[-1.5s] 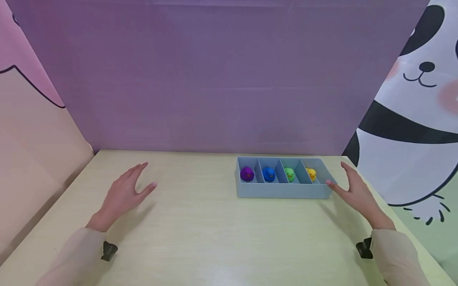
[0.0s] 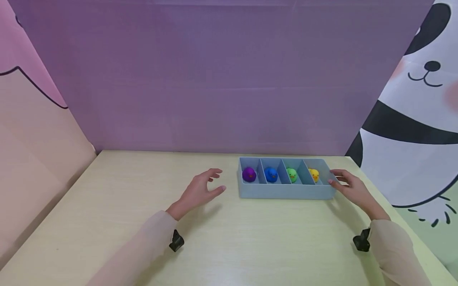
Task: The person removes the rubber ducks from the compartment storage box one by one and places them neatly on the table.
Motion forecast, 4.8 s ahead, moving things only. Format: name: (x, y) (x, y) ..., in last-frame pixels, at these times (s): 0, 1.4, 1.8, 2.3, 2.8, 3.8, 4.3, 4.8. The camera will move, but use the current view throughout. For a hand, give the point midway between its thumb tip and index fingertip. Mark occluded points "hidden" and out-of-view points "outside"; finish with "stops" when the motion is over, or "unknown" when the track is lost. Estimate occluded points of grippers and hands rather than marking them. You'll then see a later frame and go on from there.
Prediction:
blue-gray four-compartment storage box: (287, 179) (287, 179) (287, 179) (285, 179) (280, 180) (268, 180) (259, 180) (247, 180)
yellow rubber duck: (314, 175) (314, 175) (314, 175) (312, 175) (307, 176) (296, 177) (288, 177) (277, 177)
green rubber duck: (292, 175) (292, 175) (292, 175) (290, 175) (285, 176) (274, 176) (266, 177) (255, 177)
blue rubber duck: (271, 175) (271, 175) (271, 175) (269, 175) (265, 175) (254, 176) (245, 176) (235, 176)
left hand: (233, 178) (254, 174) (254, 175) (252, 175) (247, 176) (235, 176) (225, 176) (215, 176)

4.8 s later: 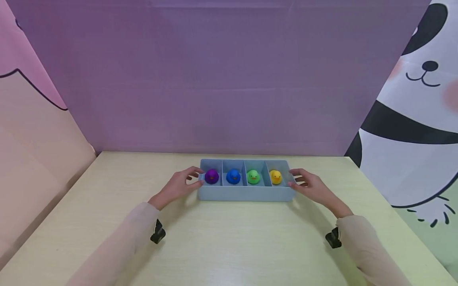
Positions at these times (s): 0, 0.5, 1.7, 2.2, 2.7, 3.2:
blue-gray four-compartment storage box: (245, 180) (235, 180) (221, 180) stops
yellow rubber duck: (276, 177) (266, 177) (252, 176) stops
green rubber duck: (253, 177) (243, 177) (230, 176) stops
blue rubber duck: (233, 176) (223, 177) (211, 176) stops
left hand: (213, 176) (203, 176) (189, 176) stops
right hand: (296, 177) (285, 176) (271, 175) (272, 175) (274, 171) (273, 164)

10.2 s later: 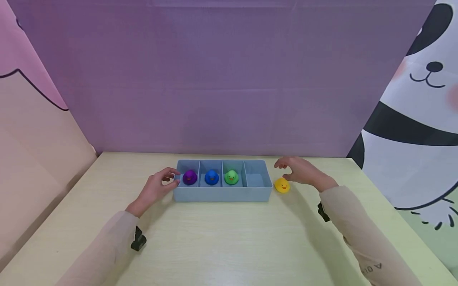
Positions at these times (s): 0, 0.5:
right hand: (286, 172) (273, 168)

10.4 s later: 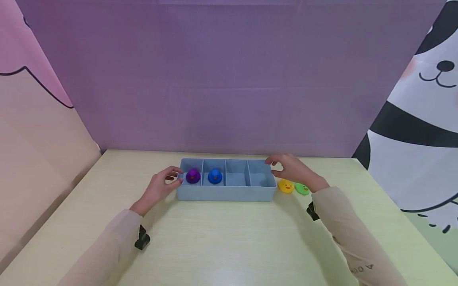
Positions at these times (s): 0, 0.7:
right hand: (276, 168) (252, 168)

